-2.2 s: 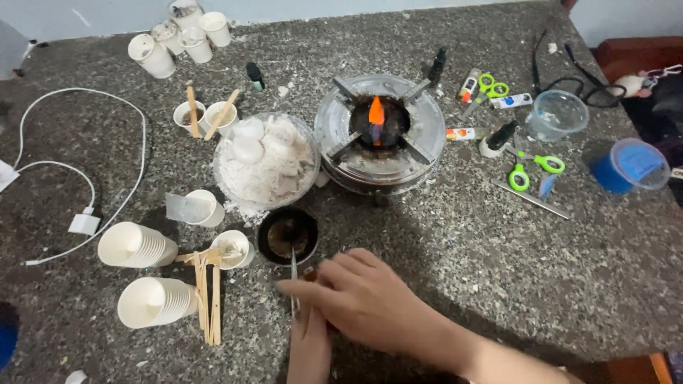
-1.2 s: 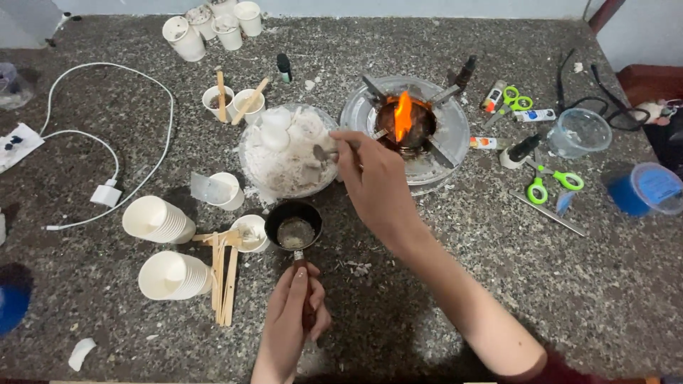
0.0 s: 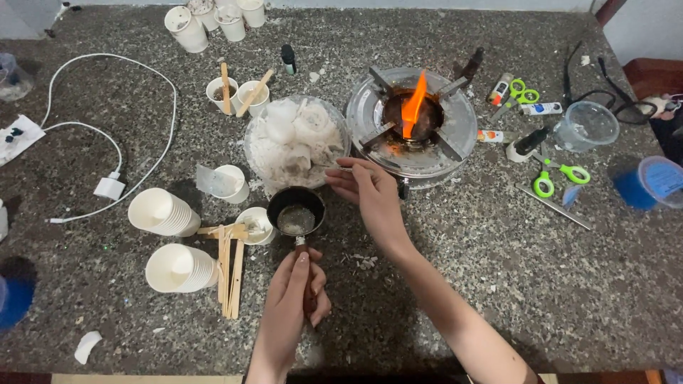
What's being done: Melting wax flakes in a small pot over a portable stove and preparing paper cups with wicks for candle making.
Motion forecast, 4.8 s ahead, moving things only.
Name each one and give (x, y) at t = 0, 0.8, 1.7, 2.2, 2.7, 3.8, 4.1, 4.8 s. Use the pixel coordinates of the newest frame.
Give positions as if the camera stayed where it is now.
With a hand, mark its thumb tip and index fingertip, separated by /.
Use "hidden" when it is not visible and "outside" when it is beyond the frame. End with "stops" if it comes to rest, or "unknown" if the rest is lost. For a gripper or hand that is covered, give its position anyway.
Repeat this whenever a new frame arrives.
metal spoon: (331, 166) (335, 157) (337, 151) (338, 147) (334, 169) (317, 157) (326, 176) hidden
right hand: (356, 165)/(336, 161) (357, 168)/(340, 153) (354, 146)/(344, 130) (350, 154)/(340, 142) (364, 168)/(341, 167) (341, 166)/(323, 157) (349, 168)/(328, 173) (367, 174)/(342, 173)

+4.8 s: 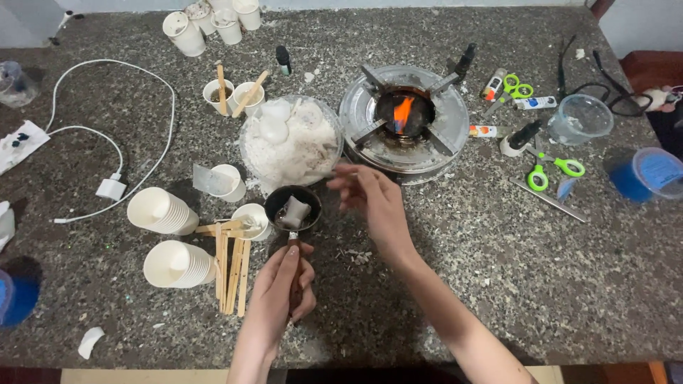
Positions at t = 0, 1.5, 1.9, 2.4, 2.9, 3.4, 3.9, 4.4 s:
metal spoon: hidden (330, 159) (317, 191) (327, 162) (334, 165) (320, 183) (330, 159) (329, 161)
right hand: (360, 170)/(336, 170) (359, 153)/(335, 156) (356, 190)/(332, 194) (348, 144)/(328, 160) (357, 158)/(333, 161) (358, 167)/(334, 174) (348, 148)/(333, 160) (352, 151)/(329, 155)

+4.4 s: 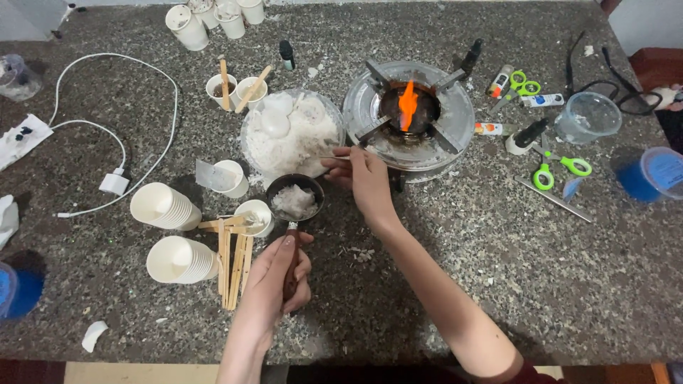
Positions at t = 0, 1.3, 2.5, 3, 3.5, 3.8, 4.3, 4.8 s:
small black pot with wooden handle: (295, 203) (294, 204) (288, 206) (289, 205) (290, 204) (290, 204) (389, 122) (416, 81)
metal spoon: (332, 158) (324, 162) (323, 164) (328, 158) (319, 192) (322, 208) (437, 107) (445, 62)
left hand: (292, 240)/(317, 244) (291, 241)/(315, 244) (284, 241)/(310, 246) (285, 241)/(311, 250) (286, 240)/(313, 245) (284, 245)/(312, 250) (377, 157)/(399, 163) (401, 101)/(406, 127)
right hand: (355, 147)/(332, 151) (345, 148)/(328, 160) (344, 147)/(324, 160) (350, 148)/(329, 150) (354, 178)/(330, 190) (360, 187)/(338, 206) (469, 89)/(437, 104) (478, 50)/(456, 61)

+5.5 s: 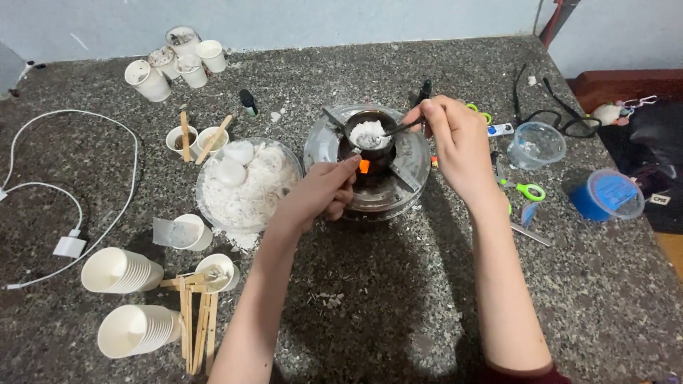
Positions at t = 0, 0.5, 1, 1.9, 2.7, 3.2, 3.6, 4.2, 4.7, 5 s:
metal spoon: (397, 129) (403, 120) (405, 108) (404, 112) (401, 110) (409, 113) (409, 115) (387, 123) (382, 130) (386, 125)
left hand: (356, 159)/(352, 184) (356, 160)/(352, 184) (355, 154)/(349, 181) (352, 150)/(347, 177) stops
right hand: (432, 96)/(406, 116) (432, 98)/(409, 117) (457, 87)/(424, 104) (454, 90)/(430, 105) (441, 89)/(416, 103) (454, 85)/(426, 103) (447, 90)/(422, 108) (419, 101)/(401, 119) (407, 105)/(393, 124) (406, 104)/(392, 120)

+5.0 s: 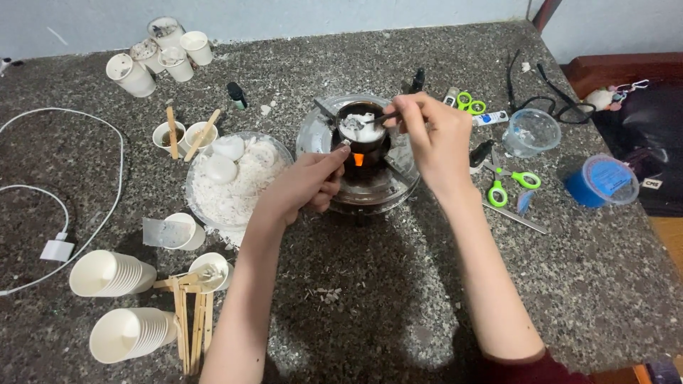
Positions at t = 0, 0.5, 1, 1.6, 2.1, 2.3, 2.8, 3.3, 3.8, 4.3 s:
metal spoon: (381, 118) (389, 113) (393, 110) (409, 106) (402, 116) (395, 124) (393, 114) (402, 119) (401, 123) (400, 124)
right hand: (402, 96)/(387, 112) (415, 91)/(395, 109) (416, 85)/(403, 104) (457, 73)/(427, 98) (439, 83)/(416, 108) (412, 99)/(401, 123) (417, 97)/(407, 112) (428, 86)/(413, 113) (432, 91)/(415, 114) (429, 93)/(411, 117)

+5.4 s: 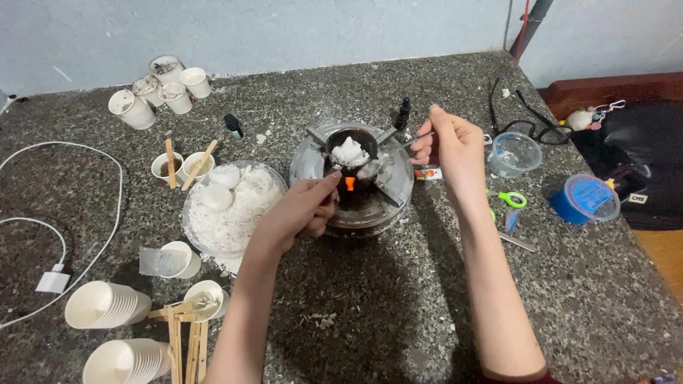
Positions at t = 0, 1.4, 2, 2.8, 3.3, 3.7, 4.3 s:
metal spoon: (401, 147) (385, 136) (382, 140) (386, 146) (383, 135) (389, 141) (372, 143)
right hand: (434, 107)/(418, 133) (423, 107)/(401, 129) (410, 112)/(392, 136) (410, 119)/(391, 138) (416, 113)/(392, 130) (424, 112)/(399, 134) (394, 122)/(378, 137)

